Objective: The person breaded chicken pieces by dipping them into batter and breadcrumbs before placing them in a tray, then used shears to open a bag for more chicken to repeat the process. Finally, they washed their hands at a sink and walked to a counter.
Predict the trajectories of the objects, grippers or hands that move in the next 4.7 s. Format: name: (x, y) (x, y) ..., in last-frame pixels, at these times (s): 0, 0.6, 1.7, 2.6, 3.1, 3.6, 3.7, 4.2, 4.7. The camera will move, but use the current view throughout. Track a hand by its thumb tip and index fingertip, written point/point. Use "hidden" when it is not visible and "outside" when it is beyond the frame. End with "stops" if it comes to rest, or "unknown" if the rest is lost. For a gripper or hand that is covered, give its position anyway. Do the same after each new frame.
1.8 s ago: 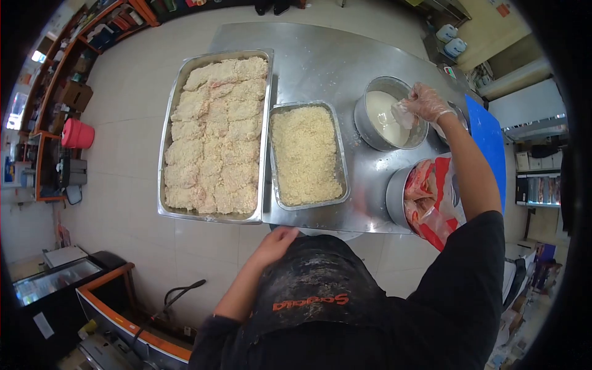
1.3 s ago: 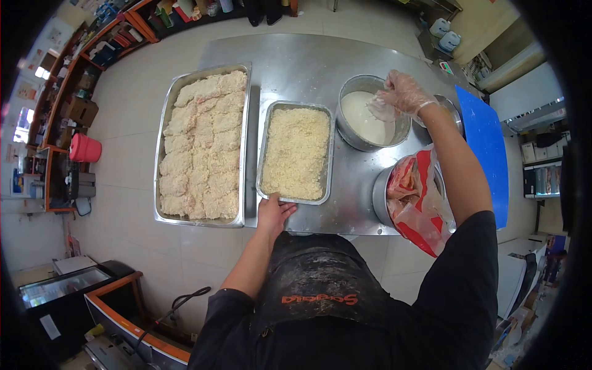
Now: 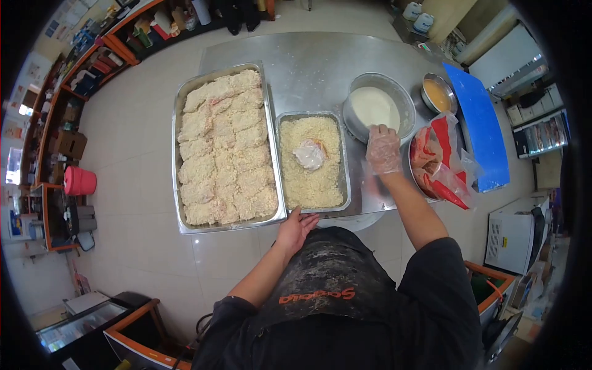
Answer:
chicken piece: (310, 154) (310, 154) (300, 146) (308, 166) (315, 152) (309, 140) (311, 125) (306, 155) (306, 150)
round metal batter bowl: (378, 109) (373, 122) stops
left hand: (299, 206)/(310, 210) (287, 235)/(284, 231) (265, 296)/(265, 304) (258, 285)/(257, 290) (256, 290)/(261, 299) (267, 293)/(268, 296) (266, 292)/(266, 297) (256, 290)/(256, 296) (259, 287)/(259, 294)
right hand: (375, 139)/(374, 130) (308, 200)/(330, 177) (288, 149)/(294, 133) (303, 183)/(299, 159) (308, 149)/(308, 141) (311, 142)/(308, 130) (310, 135)/(305, 126) (303, 191)/(329, 169) (308, 153)/(313, 136)

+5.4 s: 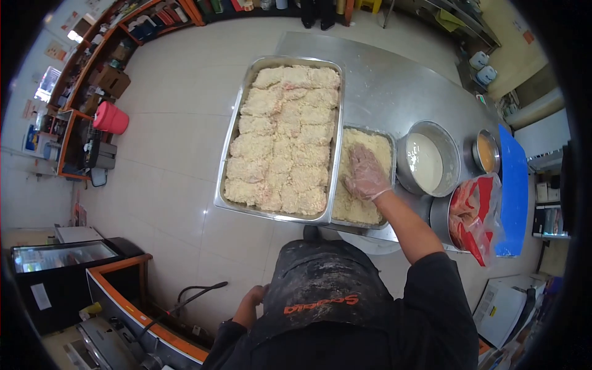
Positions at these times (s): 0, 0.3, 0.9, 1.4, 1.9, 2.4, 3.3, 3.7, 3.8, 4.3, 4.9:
chicken piece: (363, 166) (367, 172) (360, 169) (362, 170) (365, 171) (375, 175) (299, 188) (298, 190) (298, 188) (301, 188) (304, 189)
left hand: (270, 289)/(268, 292) (272, 289)/(270, 287) (272, 293)/(270, 285) (267, 280)/(262, 287) (268, 287)/(267, 295) (267, 288)/(268, 295) (255, 297)/(258, 302) (219, 271)/(219, 277) (217, 261)/(216, 266) (322, 200)/(319, 206) (319, 141)/(312, 148)
right hand: (347, 177)/(354, 151) (360, 182)/(361, 167) (375, 155)/(376, 137) (362, 193)/(376, 174) (360, 177)/(361, 157) (372, 177)/(377, 173) (312, 190)/(315, 188) (291, 196)/(295, 177) (284, 199)/(291, 175) (321, 195)/(336, 167) (385, 243)/(382, 227)

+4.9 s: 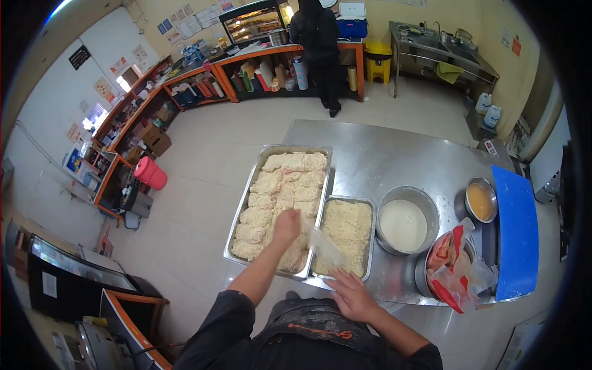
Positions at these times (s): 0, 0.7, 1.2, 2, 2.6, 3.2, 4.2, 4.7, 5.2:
white faucet handle: hidden hidden hidden hidden hidden hidden (436, 21) (453, 37) (451, 41)
left hand: (300, 213)/(296, 218) (187, 237)/(215, 231) (161, 253)/(173, 259) (181, 202)/(182, 210) (227, 125)/(225, 132) (289, 89)/(283, 93) (405, 31)/(407, 33) (424, 28)/(423, 31) (455, 50)/(456, 54)
right hand: (339, 290)/(337, 277) (198, 242)/(191, 228) (199, 237)/(199, 232) (251, 174)/(257, 170) (290, 151)/(294, 160) (346, 113)/(344, 117) (431, 41)/(434, 43) (449, 39)/(452, 38) (463, 55)/(462, 56)

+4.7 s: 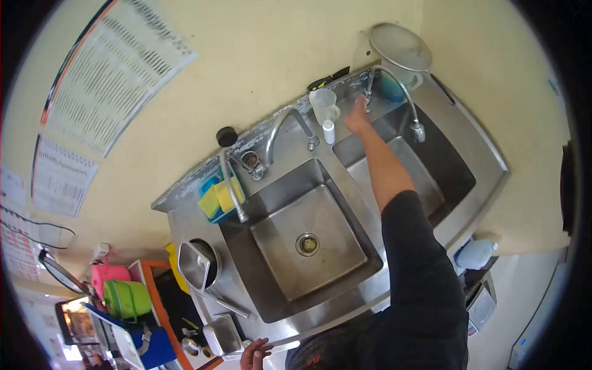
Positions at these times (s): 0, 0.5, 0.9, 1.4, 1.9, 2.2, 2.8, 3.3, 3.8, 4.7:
white faucet handle: (365, 102) (353, 105) (353, 105) (353, 105) (353, 105) (353, 105) (361, 104) hidden hidden hidden
left hand: (257, 352)/(261, 341) (397, 195)/(400, 198) (417, 171)/(423, 176) (429, 192)/(426, 179) (425, 181)/(419, 176) (403, 160)/(405, 161) (353, 94)/(358, 101) (405, 193)/(409, 182) outside outside
right hand: (348, 115)/(359, 95) (419, 171)/(412, 169) (419, 164)/(409, 167) (418, 172)/(415, 176) (425, 175)/(421, 179) (411, 166)/(406, 166) (426, 189)/(423, 190) (412, 181)/(391, 169) (336, 329)/(338, 320) outside

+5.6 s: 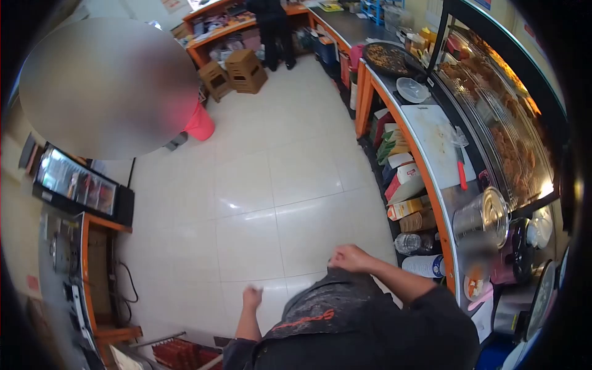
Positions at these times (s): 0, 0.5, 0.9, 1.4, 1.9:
left hand: (261, 289)/(256, 292) (239, 236)/(240, 243) (202, 118)/(203, 124) (222, 117)/(220, 125) (209, 87)/(210, 93)
right hand: (330, 264)/(337, 262) (307, 167)/(314, 167) (309, 138)/(315, 144) (257, 58)/(260, 60) (258, 70)/(261, 74)

